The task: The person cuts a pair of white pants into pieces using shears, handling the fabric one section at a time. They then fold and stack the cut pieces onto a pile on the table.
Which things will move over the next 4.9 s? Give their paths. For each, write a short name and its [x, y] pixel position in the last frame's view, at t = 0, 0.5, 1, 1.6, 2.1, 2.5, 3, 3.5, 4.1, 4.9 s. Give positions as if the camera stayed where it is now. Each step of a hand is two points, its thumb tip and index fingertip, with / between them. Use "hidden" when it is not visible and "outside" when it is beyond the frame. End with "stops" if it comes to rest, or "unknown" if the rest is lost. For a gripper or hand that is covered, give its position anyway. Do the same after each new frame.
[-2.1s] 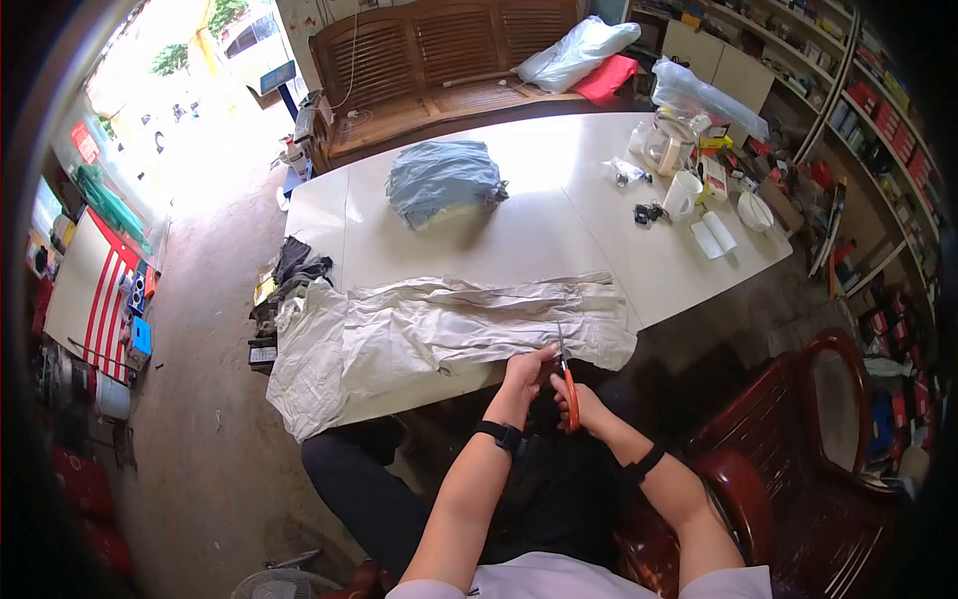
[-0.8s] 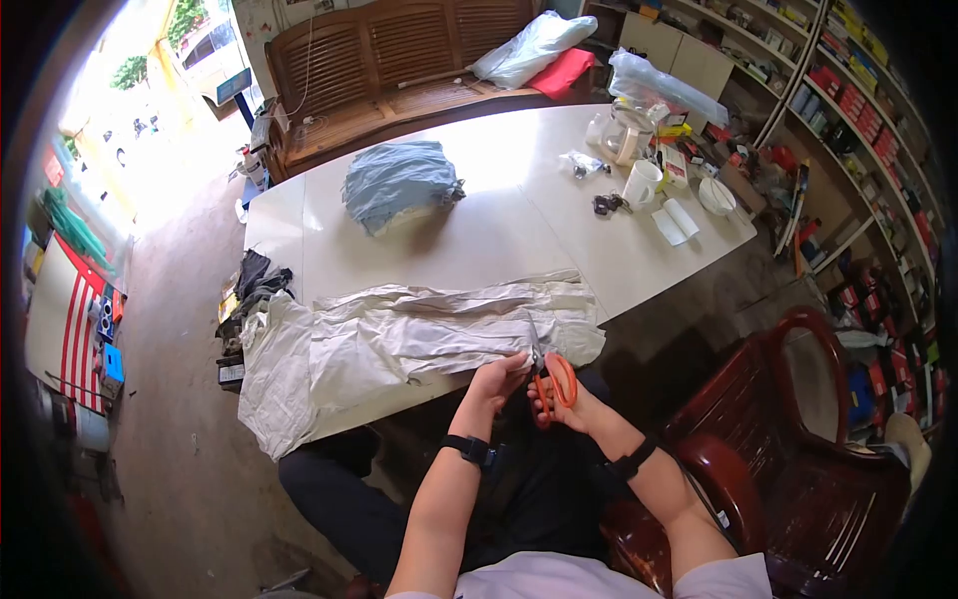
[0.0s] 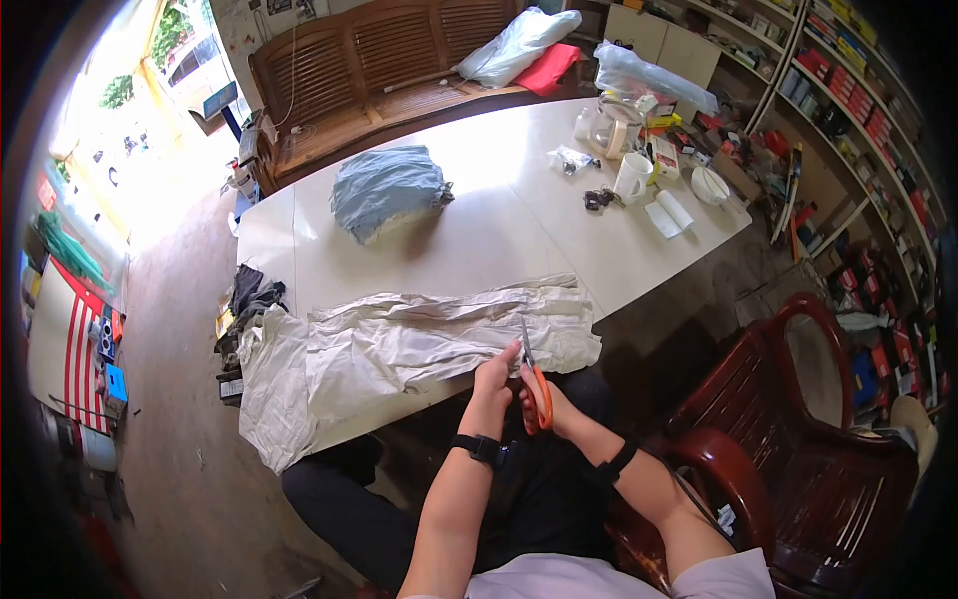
orange-handled shears: [533, 377] [531, 377] [534, 357] [532, 350] [530, 354] [526, 356] [520, 332] [519, 323] [523, 325] [522, 315]
left hand: [513, 339]/[517, 347] [517, 345]/[519, 356] [514, 350]/[524, 366] [512, 356]/[522, 365] [510, 352]/[513, 358] [500, 347]/[514, 354] [503, 347]/[505, 355] [506, 360]/[509, 367] [501, 359]/[507, 365] [499, 372]/[501, 378]
right hand: [524, 368]/[525, 398] [520, 366]/[524, 395] [523, 346]/[523, 375] [525, 336]/[525, 372] [517, 343]/[529, 370] [515, 338]/[512, 379] [508, 316]/[518, 348] [508, 304]/[513, 338] [508, 316]/[522, 345] [504, 296]/[519, 327]

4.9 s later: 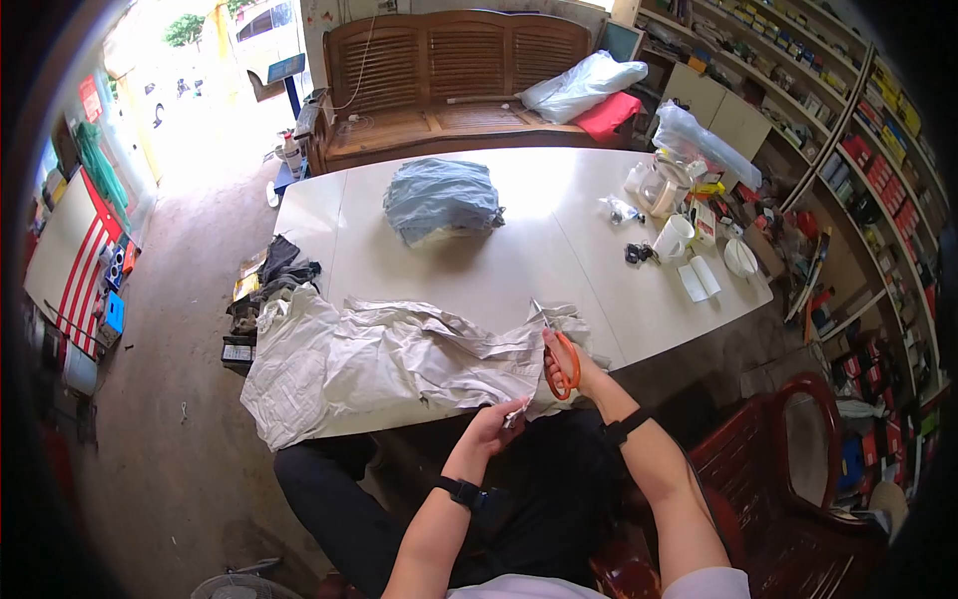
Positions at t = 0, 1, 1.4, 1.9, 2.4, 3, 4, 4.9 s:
orange-handled shears: [557, 349] [608, 332] [621, 322] [580, 309] [580, 307] [583, 310] [586, 420] [516, 414]
white cut cuff piece: [572, 332] [577, 350] [586, 314] [414, 108] [444, 178] stops
left hand: [523, 398]/[523, 405] [569, 368]/[534, 361] [585, 335]/[571, 329] [435, 133]/[437, 125] [441, 226]/[421, 196] [489, 413]/[493, 373] [489, 380]/[492, 363] [497, 390]/[497, 377]
right hand: [544, 328]/[551, 359] [603, 334]/[607, 348] [612, 321]/[613, 339] [584, 320]/[592, 312] [583, 320]/[591, 313] [583, 321]/[594, 321] [590, 411]/[569, 431] [503, 410]/[505, 434]

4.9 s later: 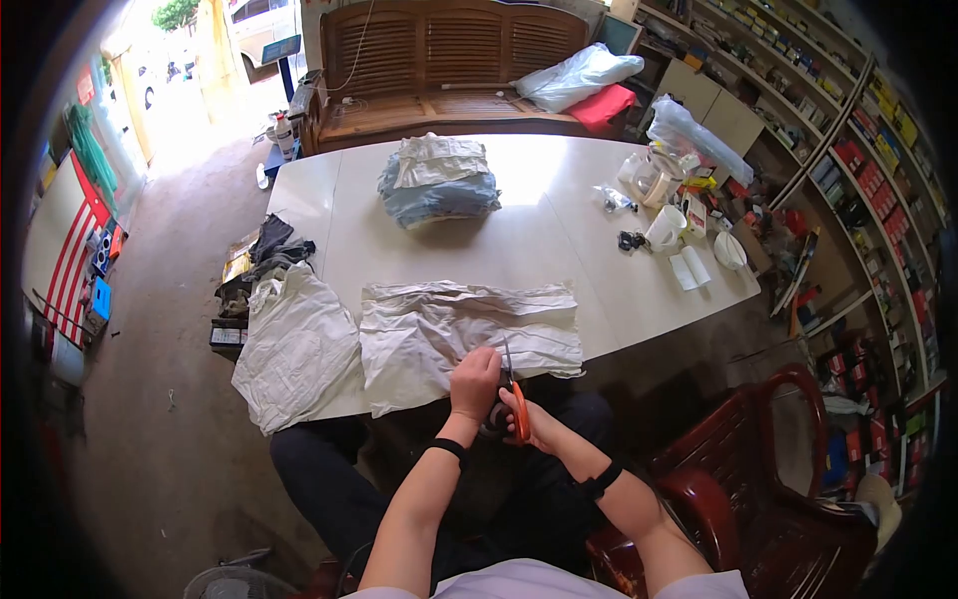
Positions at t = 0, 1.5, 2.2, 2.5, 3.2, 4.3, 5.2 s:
orange-handled shears: [515, 394] [507, 387] [517, 380] [512, 393] [517, 382] [518, 373] [514, 373]
white pant leg: [464, 332] [467, 338] [470, 344] [471, 344] [469, 348] [466, 352] [459, 356]
left hand: [495, 370]/[496, 357] [501, 372]/[502, 362] [509, 375]/[508, 367] [507, 376]/[505, 368] [507, 371]/[506, 365] [499, 377]/[506, 365] [488, 388]/[499, 371]
right hand: [503, 389]/[504, 414] [495, 378]/[501, 409] [509, 367]/[495, 401] [505, 376]/[504, 409] [512, 367]/[499, 402] [507, 367]/[504, 389] [499, 367]/[507, 389]

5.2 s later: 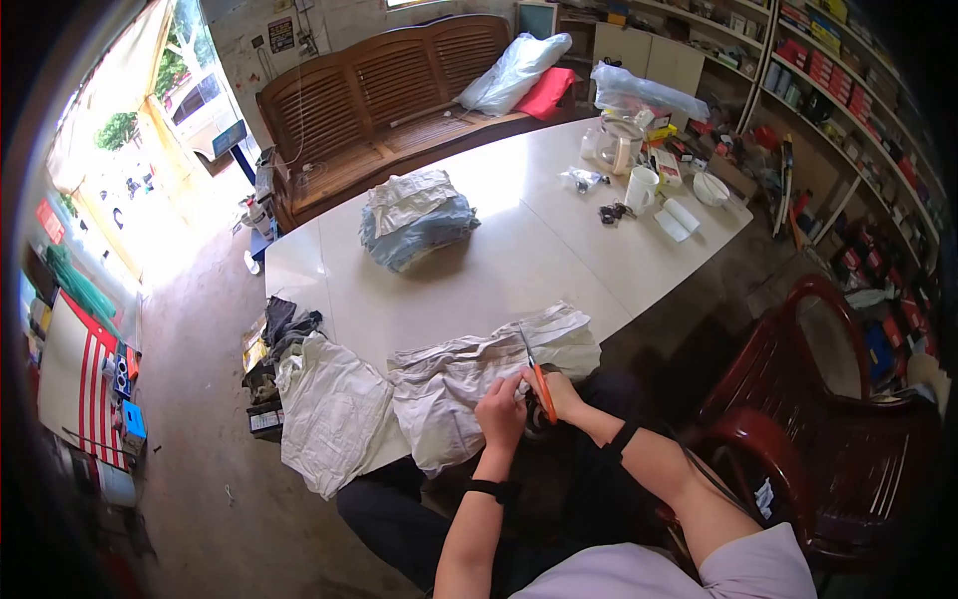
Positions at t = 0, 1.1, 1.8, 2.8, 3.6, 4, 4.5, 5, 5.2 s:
orange-handled shears: [537, 374] [531, 353] [529, 362] [519, 346] [577, 306] [595, 281] [590, 270] [597, 273] [597, 273]
white pant leg: [482, 374] [469, 386] [461, 388] [450, 391] [436, 387] [464, 375] stops
white cut fabric piece: hidden [545, 337] [545, 337] [545, 337] [545, 337] [568, 331] [534, 234] [410, 196] [410, 196]
left hand: [516, 396]/[521, 377] [513, 409]/[518, 392] [511, 408]/[515, 393] [501, 410]/[499, 399] [473, 368]/[462, 359] [547, 323]/[524, 301] [508, 229]/[510, 217] [382, 212]/[358, 207] [380, 243]/[370, 234]
right hand: [520, 373]/[536, 390] [520, 342]/[532, 375] [514, 360]/[533, 385] [506, 335]/[524, 369] [564, 305]/[569, 327] [593, 291]/[609, 286] [599, 286]/[608, 274] stops

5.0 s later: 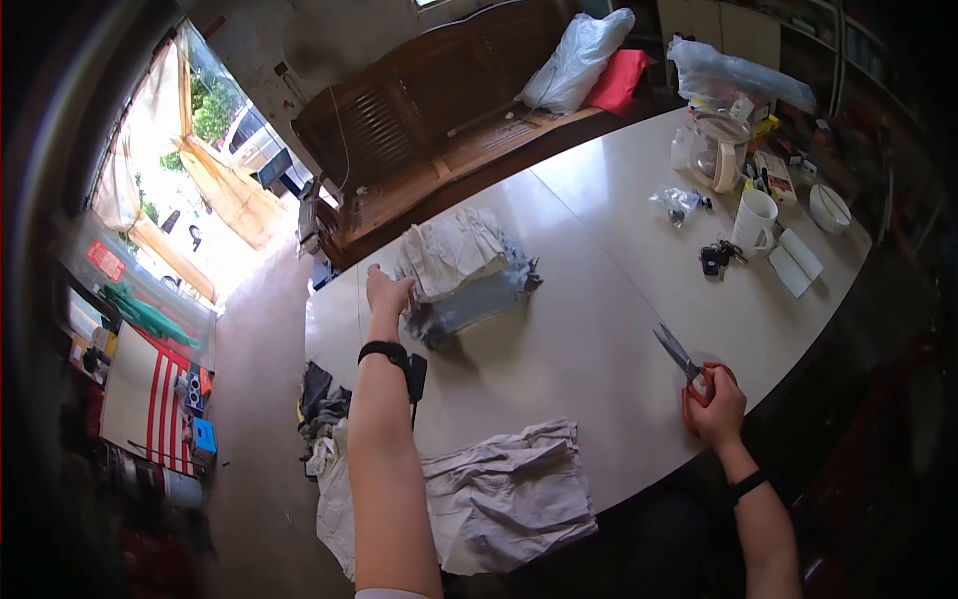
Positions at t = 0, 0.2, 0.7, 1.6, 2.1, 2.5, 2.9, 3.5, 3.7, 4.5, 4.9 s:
orange-handled shears: [692, 374] [691, 373] [698, 371] outside outside [522, 596] [529, 590] [528, 590] [530, 589] outside outside
white pant leg: [504, 499] [504, 499] [504, 499] [501, 506] [489, 522] [483, 528] [488, 526] [488, 532] [489, 529] [511, 497] [508, 504]
left hand: [410, 277]/[382, 270] [395, 338]/[384, 324] [509, 593]/[489, 554] [494, 560]/[504, 544] [491, 576]/[489, 576] [499, 583]/[495, 583] [500, 583]/[499, 582] [503, 593]/[504, 589] [503, 590]/[503, 588] [509, 547]/[527, 547] [503, 555]/[512, 554]
right hand: [693, 389]/[708, 382] [691, 388]/[707, 375] [692, 385]/[703, 387] outside outside [510, 596]/outside [514, 593]/outside [510, 590]/outside [513, 588]/outside outside outside

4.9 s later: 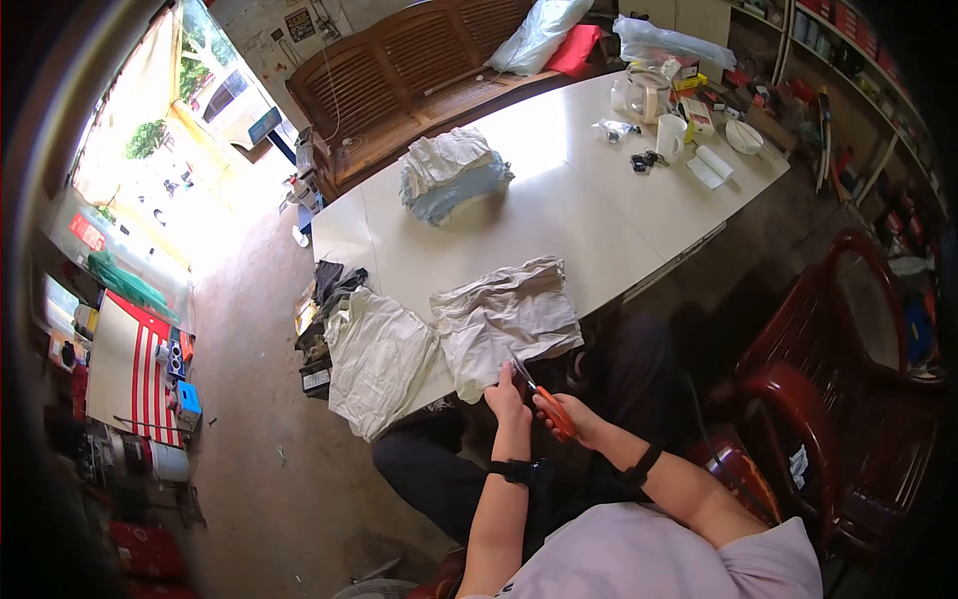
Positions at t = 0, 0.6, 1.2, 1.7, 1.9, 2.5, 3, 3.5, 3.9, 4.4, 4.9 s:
orange-handled shears: [540, 395] [538, 383] [534, 386] [537, 381] [537, 381] [537, 379] [536, 381] [529, 376] [536, 385] [531, 382] [537, 391]
white pant leg: [504, 320] [507, 329] [501, 330] [510, 334] [509, 335] [511, 340] stops
left hand: [506, 365]/[513, 364] [515, 368]/[525, 374] [509, 359]/[516, 358] [517, 369]/[528, 374] [518, 373]/[527, 374] [523, 383]/[532, 378] [520, 382]/[533, 381] [527, 392]/[535, 388] [505, 367]/[509, 364] [511, 379]/[524, 377] [505, 367]/[515, 368]
right hand: [536, 398]/[540, 410] [530, 381]/[538, 401] [528, 387]/[538, 405] [527, 375]/[535, 399] [528, 379]/[540, 401] [525, 373]/[534, 400] [525, 376]/[534, 401] [517, 373]/[530, 398] [521, 383]/[537, 402] [516, 374]/[528, 398] [523, 379]/[531, 402]

